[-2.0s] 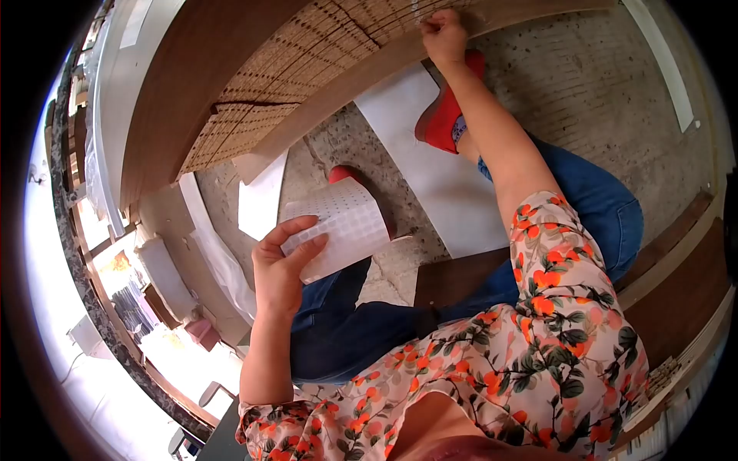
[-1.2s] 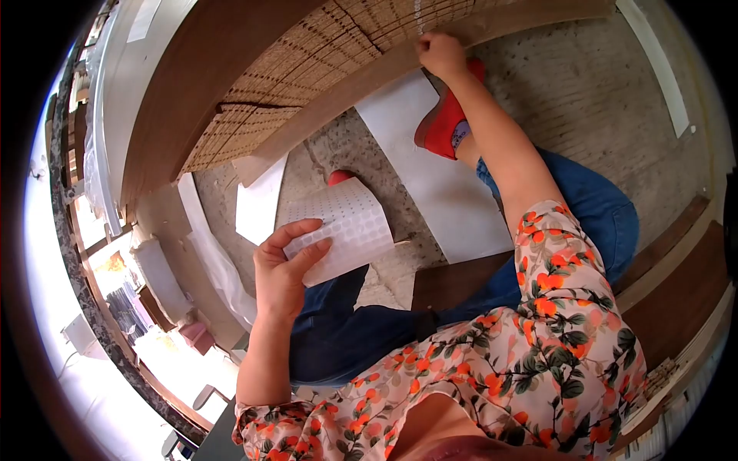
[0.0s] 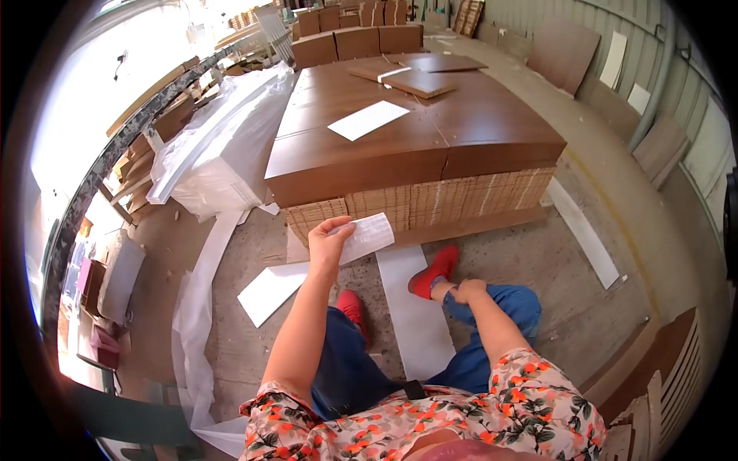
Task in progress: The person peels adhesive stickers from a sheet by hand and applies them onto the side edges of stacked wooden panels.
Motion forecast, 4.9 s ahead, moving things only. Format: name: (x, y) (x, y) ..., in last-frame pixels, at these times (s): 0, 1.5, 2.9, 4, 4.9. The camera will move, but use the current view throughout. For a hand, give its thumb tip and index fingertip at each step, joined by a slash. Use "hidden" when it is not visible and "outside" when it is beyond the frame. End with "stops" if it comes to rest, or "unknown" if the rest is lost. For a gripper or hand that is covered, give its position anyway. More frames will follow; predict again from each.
white sticker sheet: (364, 236) (385, 239) hidden (370, 248) (357, 257)
left hand: (353, 226)/(350, 220) (380, 221)/(377, 220) unknown
right hand: (452, 290)/(467, 287) (444, 322)/(458, 315) stops

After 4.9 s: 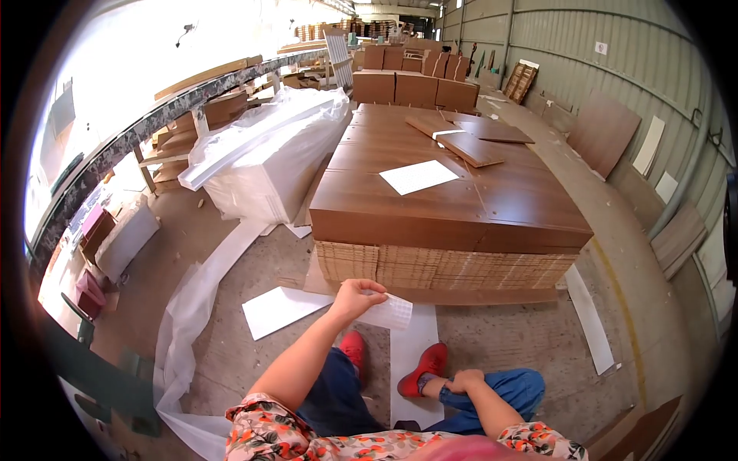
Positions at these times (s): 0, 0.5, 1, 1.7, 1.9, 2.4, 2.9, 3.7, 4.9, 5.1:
white sticker sheet: (386, 311) (390, 311) (391, 315) (393, 314) (394, 316) (394, 333) (383, 330) (399, 340) (414, 330) (399, 313)
left hand: (385, 299)/(382, 295) (386, 302)/(385, 292) (389, 309)/(388, 296) (391, 307)/(390, 302) (390, 308)/(389, 303) (397, 319)/(392, 315) (386, 321)/(384, 317) (403, 339)/(401, 334) (408, 324)/(414, 314) (394, 302)/(397, 291)
right hand: (446, 384)/(459, 379) (447, 383)/(461, 377) (446, 383)/(461, 377) (447, 384)/(461, 379) (449, 386)/(462, 381) (453, 387)/(464, 383) (454, 388)/(459, 384) (456, 389)/(460, 387) (446, 407)/(455, 385) (425, 388)/(432, 371)

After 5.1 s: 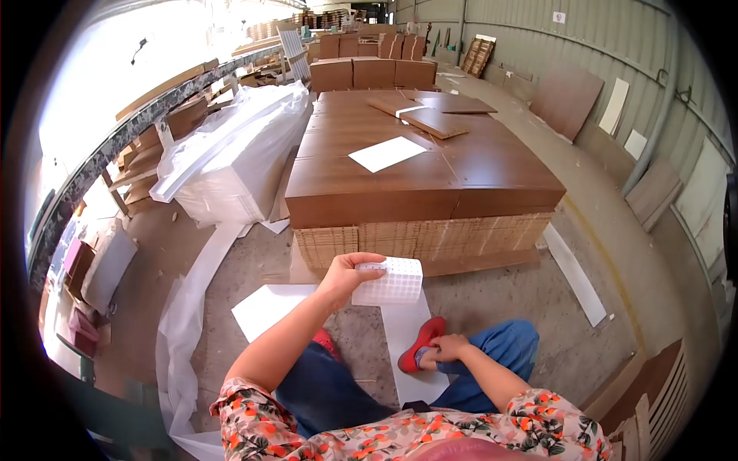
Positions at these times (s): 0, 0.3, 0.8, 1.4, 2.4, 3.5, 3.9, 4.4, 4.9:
white sticker sheet: (390, 281) (379, 284) (395, 285) (418, 296) (413, 300) stops
left hand: (383, 272)/(384, 261) (370, 287)/(372, 280) (390, 279)/(391, 274) (419, 288)/(418, 283) (413, 290)/(413, 286) stops
right hand: (426, 358)/(429, 341) (428, 288)/(422, 287) (443, 275)/(435, 274) (513, 321)/(520, 319) (509, 325)/(515, 330) stops

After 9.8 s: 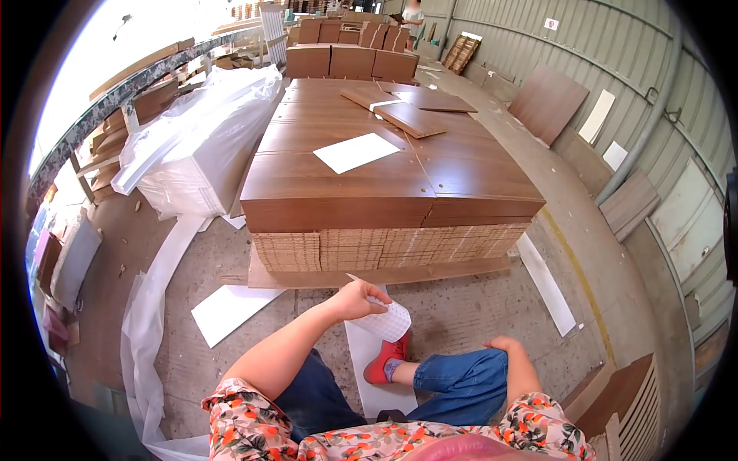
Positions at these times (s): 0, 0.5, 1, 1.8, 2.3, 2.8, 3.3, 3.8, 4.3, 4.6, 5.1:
white sticker sheet: (387, 318) (388, 318) (388, 318) (387, 319) (384, 317) (369, 298) (349, 302) (349, 296) (350, 303) (353, 309) (357, 308)
left hand: (383, 311)/(387, 304) (383, 311)/(387, 304) (384, 311)/(387, 304) (383, 312)/(386, 304) (380, 310)/(382, 302) (363, 292)/(366, 277) (345, 307)/(350, 290) (342, 303)/(346, 287) (347, 300)/(347, 294) (346, 299)/(347, 294) (339, 296)/(341, 294)
right hand: (481, 345)/(487, 352) (482, 346)/(488, 352) (482, 347)/(488, 353) (483, 346)/(490, 352) (484, 345)/(492, 348) (414, 301)/(411, 285) (367, 311)/(367, 287) (358, 301)/(359, 283) (360, 299)/(361, 292) (376, 297)/(370, 293) (386, 295)/(390, 284)

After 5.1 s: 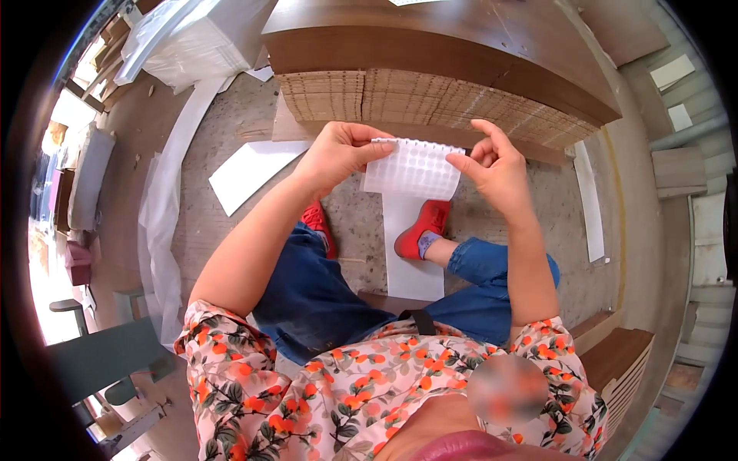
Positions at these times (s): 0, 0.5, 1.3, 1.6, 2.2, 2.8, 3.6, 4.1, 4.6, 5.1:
white sticker sheet: (414, 167) (402, 185) (401, 170) (383, 190) (363, 188) (364, 194) (368, 193) (361, 190) (349, 178) (372, 171)
small round white stickers: hidden hidden hidden (446, 119) (406, 82) (410, 82) (411, 79) (412, 77) hidden hidden
left hand: (392, 147)/(394, 146) (394, 169)/(401, 154) (374, 165)/(379, 149) (369, 189)/(378, 173) (344, 189)/(353, 176) (345, 193)/(355, 183) (353, 188)/(361, 179) (349, 181)/(349, 169) (342, 169)/(346, 155) (368, 162)/(374, 146)
right hand: (457, 156)/(462, 143) (399, 161)/(395, 152) (399, 122)/(396, 119) (445, 113)/(444, 113) (408, 77)/(409, 76) (410, 76)/(419, 78) (412, 79)/(425, 78) (418, 83)/(431, 87) (359, 142)/(361, 140) (382, 148)/(379, 143)

